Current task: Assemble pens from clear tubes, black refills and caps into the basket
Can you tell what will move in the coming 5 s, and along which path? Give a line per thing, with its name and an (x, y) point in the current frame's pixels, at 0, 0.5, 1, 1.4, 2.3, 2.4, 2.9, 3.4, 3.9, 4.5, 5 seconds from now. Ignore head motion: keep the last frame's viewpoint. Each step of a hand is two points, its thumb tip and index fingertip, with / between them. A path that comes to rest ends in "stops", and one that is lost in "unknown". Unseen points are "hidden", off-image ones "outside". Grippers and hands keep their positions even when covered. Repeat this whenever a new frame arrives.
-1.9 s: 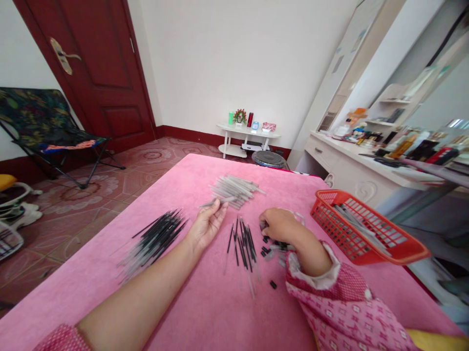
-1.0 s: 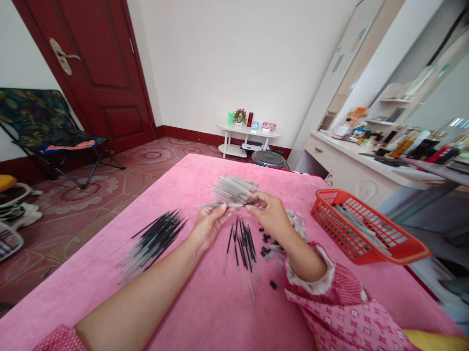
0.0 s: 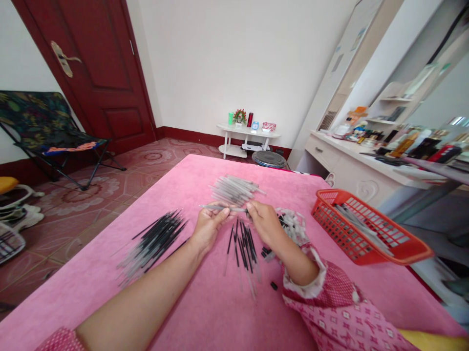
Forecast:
clear pen tube: (224, 208) (222, 207) (222, 207) (221, 207) (218, 204) (222, 199) (223, 198) (224, 198) (225, 197) (232, 204) (241, 214)
black end cap: (246, 211) (244, 209) (244, 209) (243, 209) (214, 225) hidden hidden hidden hidden hidden hidden
clear pen cap: hidden hidden hidden hidden hidden hidden hidden hidden (286, 227) (272, 204) (265, 197)
left hand: (230, 211)/(227, 207) (228, 209)/(225, 205) (228, 209)/(225, 205) (228, 209)/(225, 205) (223, 204)/(227, 197) (224, 204)/(228, 198) (225, 205)/(230, 199) (225, 205)/(230, 200) (226, 206)/(230, 200) (234, 212)/(238, 206) (244, 221)/(248, 216)
right hand: (248, 204)/(249, 217) (244, 208)/(245, 213) (244, 207)/(247, 219) (244, 207)/(247, 222) (248, 215)/(248, 219) (252, 212)/(253, 215) (278, 218)/(275, 217) (289, 227)/(289, 227) (284, 234)/(291, 234) (271, 209)/(270, 208) (263, 202)/(261, 201)

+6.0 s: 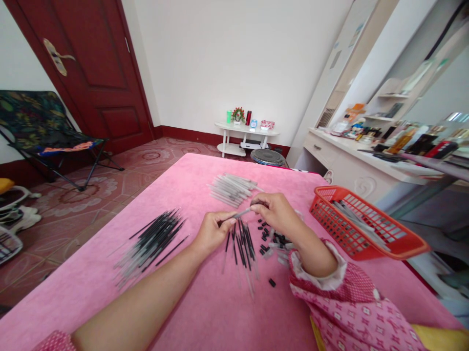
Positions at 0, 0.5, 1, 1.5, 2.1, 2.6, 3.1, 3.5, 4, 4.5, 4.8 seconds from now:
clear pen tube: (240, 214) (241, 214) (242, 215) (244, 209) (346, 206) hidden hidden hidden hidden hidden hidden
clear pen tube: hidden hidden hidden hidden hidden hidden (229, 200) (229, 203) (204, 197) stops
black pen refill: (226, 245) (226, 245) (226, 245) (226, 245) (226, 245) (226, 245) (226, 245) (226, 245) (226, 245) (220, 246) (241, 198)
left hand: (237, 220)/(243, 214) (233, 220)/(240, 218) (236, 222)/(242, 218) (216, 198)/(227, 203) (222, 200)/(230, 208) (217, 197)/(226, 205) (216, 197)/(225, 204) (228, 203)/(229, 211) (213, 197)/(216, 202) (211, 197)/(212, 199) (209, 199)/(210, 198)
right hand: (254, 207)/(253, 211) (253, 210)/(254, 215) (252, 214)/(253, 219) (255, 212)/(255, 215) (353, 211)/(360, 212) (272, 208)/(270, 208) (235, 207)/(237, 205) (239, 211)/(241, 210) (231, 239)/(224, 243) (227, 238)/(220, 245) (249, 200)/(246, 195)

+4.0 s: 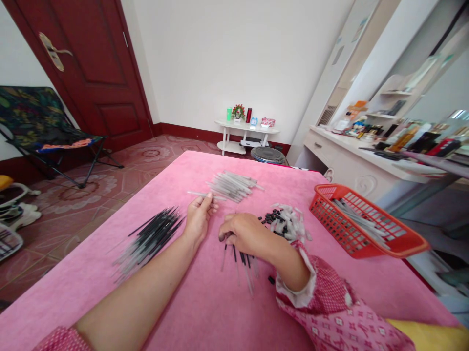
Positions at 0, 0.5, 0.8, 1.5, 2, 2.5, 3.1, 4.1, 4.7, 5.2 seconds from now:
clear pen tube: (204, 195) (202, 196) (206, 196) (208, 198) (209, 200) (210, 200) (211, 201) stops
black pen refill: (224, 250) (219, 244) (240, 196) (244, 188) (247, 188) hidden hidden hidden hidden hidden
black end cap: hidden hidden hidden hidden hidden hidden (254, 209) (243, 204) stops
left hand: (213, 195)/(215, 199) (210, 195)/(211, 197) (209, 196)/(209, 195) (213, 199)/(214, 196) (216, 200)/(216, 197) (217, 201)/(217, 198) (219, 202)/(219, 198) (227, 204)/(227, 202) (227, 205)/(227, 203) (224, 203)/(222, 200)
right hand: (231, 237)/(223, 240) (227, 236)/(219, 243) (249, 197)/(245, 192) (252, 190)/(253, 188) (257, 187)/(257, 186) (252, 213)/(249, 212) (262, 217)/(255, 217) (245, 204)/(241, 201) (244, 206)/(242, 205) (246, 206)/(241, 201)

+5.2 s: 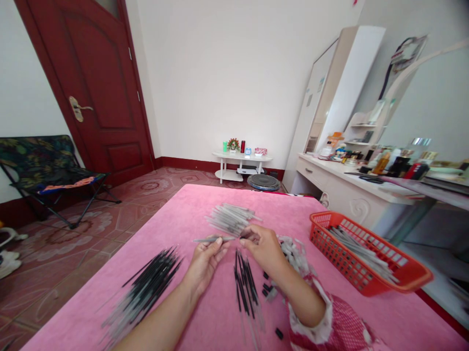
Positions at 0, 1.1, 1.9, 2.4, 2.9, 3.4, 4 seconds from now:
black end cap: (242, 240) (240, 242) (238, 241) (225, 262) (210, 287) (209, 286) (217, 280)
left hand: (223, 241)/(221, 238) (226, 244)/(225, 240) (225, 243)/(223, 239) (224, 242)/(223, 239) (220, 240)/(218, 238) (214, 235)/(212, 233) (215, 236)/(213, 233)
right hand: (244, 242)/(239, 237) (242, 239)/(242, 248) (239, 239)/(242, 253) (239, 244)/(240, 247) (229, 268)/(224, 268) (211, 292)/(207, 285) (215, 284)/(217, 282)

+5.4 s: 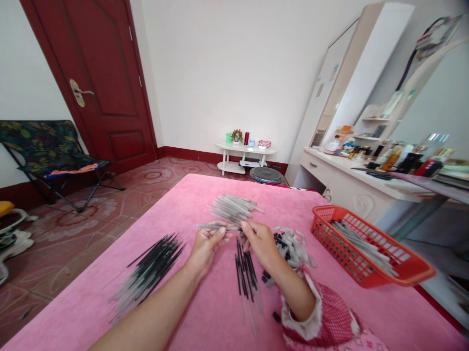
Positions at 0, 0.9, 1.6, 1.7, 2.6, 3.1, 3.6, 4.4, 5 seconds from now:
clear pen tube: (218, 227) (219, 227) (219, 227) (219, 227) (220, 228) (219, 226) (221, 228) (232, 232) (239, 234)
black end cap: (241, 228) (240, 229) (240, 230) (238, 230) (238, 231) (226, 243) (220, 247) (223, 253) hidden
clear pen cap: hidden hidden hidden hidden hidden hidden hidden (278, 223) (259, 215)
left hand: (226, 230)/(224, 225) (226, 230)/(225, 227) (226, 230)/(224, 227) (226, 230)/(224, 226) (227, 231)/(225, 227) (223, 226)/(229, 221) (223, 226)/(231, 224) (233, 235)/(240, 232) (236, 239)/(245, 241)
right hand: (242, 224)/(240, 235) (242, 226)/(243, 238) (241, 229)/(242, 238) (240, 230)/(241, 236) (239, 228)/(241, 244) (269, 211)/(270, 221) (290, 228)/(284, 227) (279, 224)/(277, 223) (261, 219)/(255, 214)

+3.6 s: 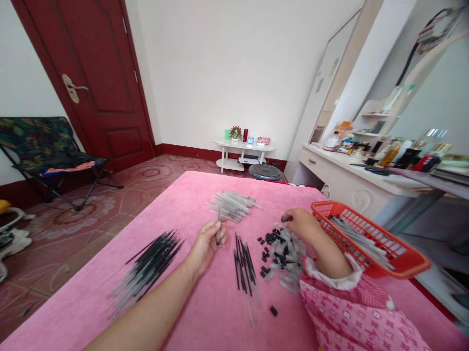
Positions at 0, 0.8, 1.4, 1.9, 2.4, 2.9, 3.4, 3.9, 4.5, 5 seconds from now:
clear pen tube: (219, 224) (230, 228) (237, 230) (237, 230) (237, 230) (236, 231) (237, 232) (239, 227) (272, 197) (312, 212)
clear pen cap: hidden (277, 219) (257, 211) (256, 215) (257, 216) (255, 221) (254, 224) (249, 214) (293, 193) hidden
left hand: (221, 222)/(229, 220) (231, 231)/(239, 228) (235, 235)/(243, 237) (234, 233)/(241, 239) (234, 233)/(241, 239) (235, 235)/(239, 244) (234, 239)/(242, 235) (238, 233)/(245, 242) (230, 226)/(240, 238) (234, 228)/(240, 246)
right hand: (288, 223)/(282, 223) (277, 220)/(275, 219) (260, 215)/(253, 210) (259, 216)/(251, 213) (259, 217)/(252, 215) (253, 222)/(249, 221) (254, 224)/(248, 225) (242, 222)/(243, 222) (278, 196)/(279, 193) unknown

